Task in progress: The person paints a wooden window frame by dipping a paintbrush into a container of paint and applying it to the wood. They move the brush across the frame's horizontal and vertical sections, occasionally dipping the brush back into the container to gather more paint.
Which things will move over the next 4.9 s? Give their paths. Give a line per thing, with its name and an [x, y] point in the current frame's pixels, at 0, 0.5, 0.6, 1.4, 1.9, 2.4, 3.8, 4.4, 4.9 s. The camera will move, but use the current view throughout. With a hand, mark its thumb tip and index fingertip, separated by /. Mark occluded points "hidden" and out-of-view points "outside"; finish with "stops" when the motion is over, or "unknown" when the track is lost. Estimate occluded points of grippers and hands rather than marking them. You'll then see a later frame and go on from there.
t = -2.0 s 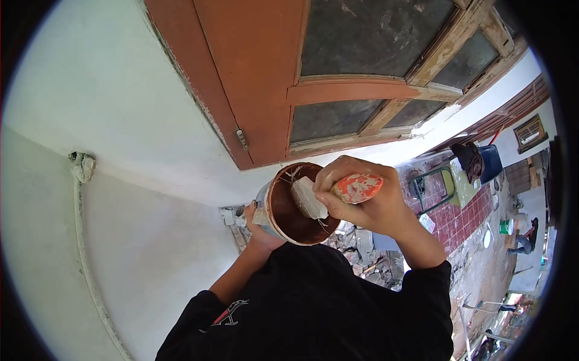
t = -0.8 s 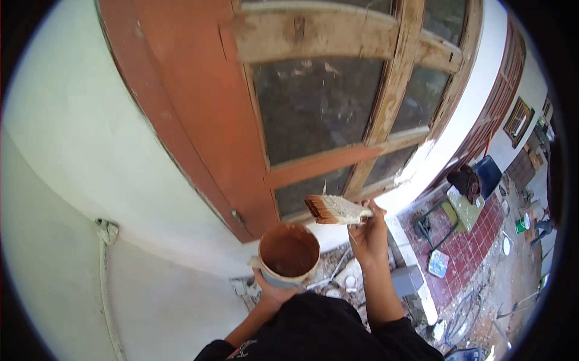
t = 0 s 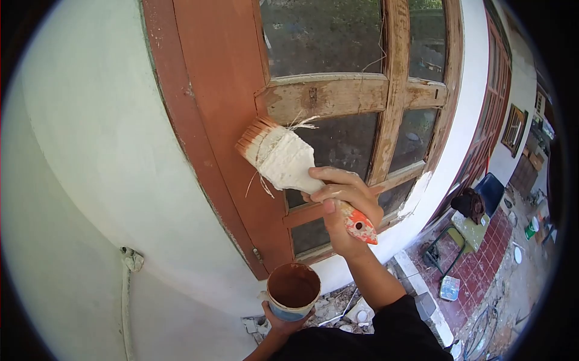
white paintbrush with orange handle: [300, 173] [306, 145] [320, 141] [313, 139] [309, 142] [386, 135] [340, 135] [418, 146] [441, 205]
container of brown paint: [292, 292] [289, 292] [291, 291] [300, 291] [302, 294] [305, 292] [301, 293] stops
left hand: [264, 297]/[295, 285] [260, 298]/[291, 286] [261, 297]/[292, 285] [267, 298]/[300, 287] [268, 300]/[301, 289] [269, 299]/[303, 287] [269, 298]/[302, 288] [278, 296]/[312, 284] [273, 294]/[310, 283]
right hand: [323, 199]/[318, 196] [323, 169]/[320, 165] [337, 165]/[335, 160] [333, 161]/[329, 158] [336, 159]/[333, 155] [397, 144]/[394, 143] [358, 151]/[358, 149] [413, 158]/[421, 149] [447, 189]/[439, 188]

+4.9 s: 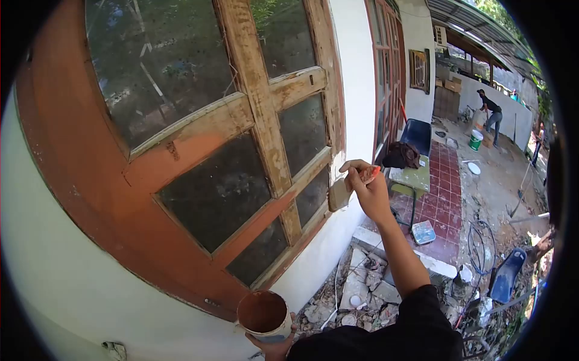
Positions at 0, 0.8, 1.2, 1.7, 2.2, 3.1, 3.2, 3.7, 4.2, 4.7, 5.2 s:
white paintbrush with orange handle: [350, 185] [289, 94] [288, 116] [375, 238] [357, 224] [273, 273] [272, 277] [276, 279] [275, 288] [282, 276] [295, 250]
container of brown paint: [265, 317] [260, 313] [270, 311] [264, 307] [264, 299] [288, 302] [286, 303] [285, 300] [286, 302] [290, 299] [292, 295]
thin pale strand of string: [231, 83] [235, 77] [240, 106] hidden hidden hidden hidden hidden hidden hidden hidden
left hand: [243, 331]/[272, 307] [277, 330]/[247, 312] [266, 329]/[260, 306] [244, 322]/[268, 297] [243, 315]/[264, 289] [255, 313]/[273, 292] [254, 314]/[273, 294] [256, 314]/[275, 292] [256, 316]/[272, 292] [260, 313]/[278, 291] [264, 312]/[277, 289]
right hand: [349, 168]/[341, 171] [240, 70]/[249, 75] [246, 102]/[252, 104] [363, 224]/[364, 228] [365, 205]/[366, 219] [272, 274]/[275, 267] [270, 279]/[273, 273] [273, 281]/[275, 273] [273, 291]/[275, 283] [278, 278]/[280, 271] [295, 230]/[299, 233]

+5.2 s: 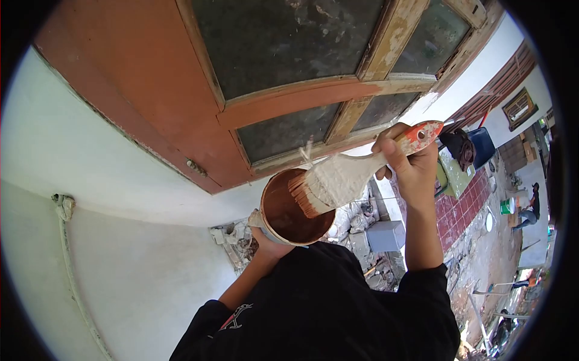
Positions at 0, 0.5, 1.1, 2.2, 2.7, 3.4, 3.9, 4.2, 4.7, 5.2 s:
white paintbrush with orange handle: [357, 170] [367, 188] [470, 99] outside hidden [520, 59] outside hidden outside outside
container of brown paint: [296, 208] [297, 213] [273, 221] [273, 226] [267, 221] [247, 214] [251, 225] [251, 225] [255, 221] [248, 221]
left hand: [252, 210]/[284, 189] [257, 209]/[297, 194] [233, 222]/[282, 211] [229, 223]/[279, 216] [223, 220]/[273, 214] [216, 219]/[252, 199] [207, 226]/[259, 213] [208, 226]/[256, 212] [214, 217]/[254, 208] [209, 221]/[252, 210]
right hand: [381, 143]/[377, 148] [397, 184]/[386, 185] [498, 146]/[481, 121] unknown

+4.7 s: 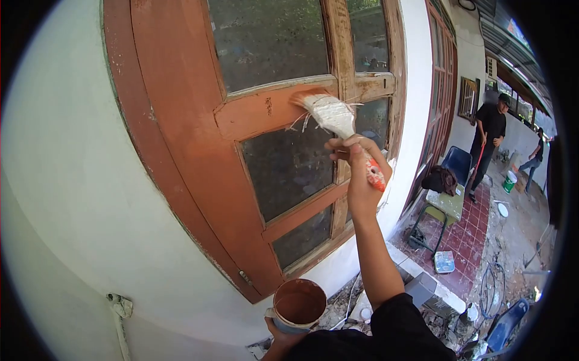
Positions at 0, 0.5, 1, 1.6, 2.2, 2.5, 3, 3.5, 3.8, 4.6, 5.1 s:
white paintbrush with orange handle: [342, 128] [287, 150] [340, 134] [325, 129] [315, 130] [297, 144] [383, 113] [373, 110] [351, 112] [325, 124] [278, 135]
container of brown paint: [299, 307] [293, 308] [289, 313] [284, 304] [301, 283] [304, 282] [305, 294] [297, 306] [293, 307] [284, 317] [280, 322]
left hand: [264, 313]/[294, 297] [261, 316]/[293, 301] [257, 321]/[290, 303] [256, 317]/[284, 298] [274, 295]/[304, 276] [286, 292]/[310, 274] [283, 303]/[312, 284] [286, 316]/[301, 293] [264, 317]/[291, 292] [256, 322]/[292, 302] [265, 334]/[287, 309]
right hand: [354, 143]/[341, 141] [297, 170]/[290, 174] [344, 158]/[337, 163] [342, 147]/[332, 152] [315, 156]/[314, 153] [310, 170]/[307, 171] [387, 126]/[379, 127] [376, 127]/[369, 128] [354, 129]/[349, 130] [325, 147]/[323, 147] [285, 170]/[281, 170]

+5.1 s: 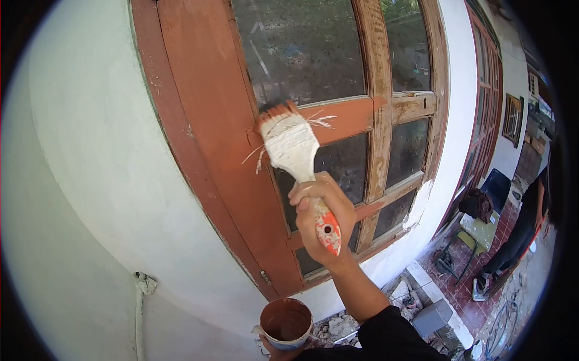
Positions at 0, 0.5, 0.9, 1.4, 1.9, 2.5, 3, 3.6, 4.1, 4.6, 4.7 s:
white paintbrush with orange handle: [299, 165] [257, 185] [359, 157] [399, 152] [394, 146] [382, 166] [402, 158] [398, 155] [393, 153] [404, 136] [414, 124]
container of brown paint: [286, 324] [276, 328] [280, 319] [300, 319] [294, 322] [290, 323] [287, 323] [287, 324] [290, 321] [303, 317] [305, 315]
left hand: [269, 331]/[296, 313] [248, 334]/[268, 317] [261, 323]/[284, 309] [306, 325]/[306, 308] [293, 329]/[308, 315] unknown
right hand: [301, 198]/[298, 198] [258, 218]/[255, 216] [362, 185]/[360, 186] [399, 168]/[393, 171] [401, 161]/[394, 167] [390, 186]/[383, 190] [399, 176]/[396, 179] [404, 170]/[398, 174] [397, 166]/[395, 170] [407, 153]/[406, 155] [414, 146]/[414, 146]

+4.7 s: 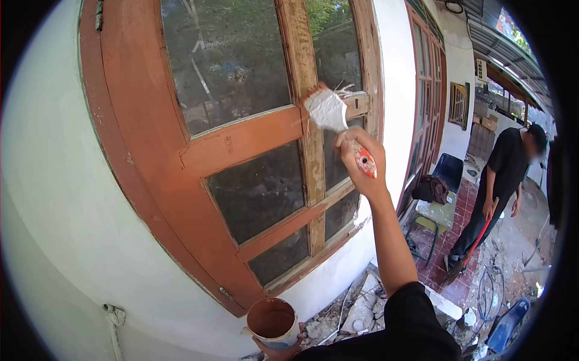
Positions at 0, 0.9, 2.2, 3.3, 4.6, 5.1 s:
white paintbrush with orange handle: [337, 125] [345, 141] [366, 164] [343, 154] [336, 257] [328, 268]
container of brown paint: [273, 323] [275, 318] [299, 293] [290, 291] [324, 282] [310, 297]
left hand: [251, 327]/[284, 314] [252, 326]/[283, 309] [286, 294]/[306, 282] [268, 296]/[299, 280] [290, 285]/[314, 270] [276, 298]/[302, 285]
right hand: [340, 145]/[340, 145] [355, 161]/[353, 156] [375, 184]/[368, 178] [346, 165]/[340, 149] [332, 253]/[338, 253] [328, 261]/[331, 262]

